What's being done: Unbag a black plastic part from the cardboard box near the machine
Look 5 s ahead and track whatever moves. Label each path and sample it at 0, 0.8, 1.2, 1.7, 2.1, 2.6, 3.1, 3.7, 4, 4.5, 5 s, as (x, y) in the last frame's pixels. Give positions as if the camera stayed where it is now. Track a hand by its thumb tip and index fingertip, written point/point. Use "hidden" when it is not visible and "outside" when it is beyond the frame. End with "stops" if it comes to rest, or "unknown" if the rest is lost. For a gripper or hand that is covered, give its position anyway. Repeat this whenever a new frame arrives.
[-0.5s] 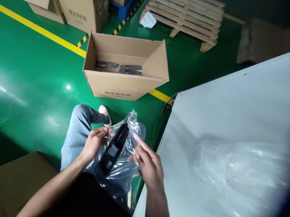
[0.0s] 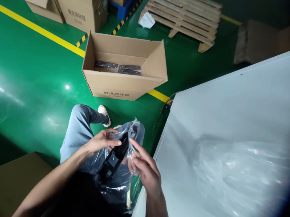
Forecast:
black plastic part: (113, 158) (114, 152) (114, 154) (113, 152) (114, 149) (109, 144) (110, 143) (115, 134) (117, 133) (114, 115) (106, 101)
clear plastic bag: (121, 163) (125, 158) (127, 157) (126, 156) (126, 155) (131, 151) (131, 136) (130, 125) (122, 127) (122, 108) (112, 97)
left hand: (122, 145)/(119, 136) (122, 130)/(119, 132) (122, 129)/(119, 134) (122, 131)/(116, 132) (123, 128)/(119, 127) (118, 120)/(111, 127) (119, 117)/(112, 122) (125, 123)/(123, 117) (120, 127)/(121, 120) (114, 98)/(108, 99) (102, 93)/(97, 95)
right hand: (133, 153)/(127, 136) (137, 138)/(130, 131) (146, 138)/(139, 133) (136, 141)/(135, 132) (141, 138)/(132, 132) (170, 138)/(152, 135) (180, 134)/(175, 125) (148, 120)/(140, 117) (146, 125)/(140, 133) (148, 129)/(147, 122) (113, 134)/(108, 134)

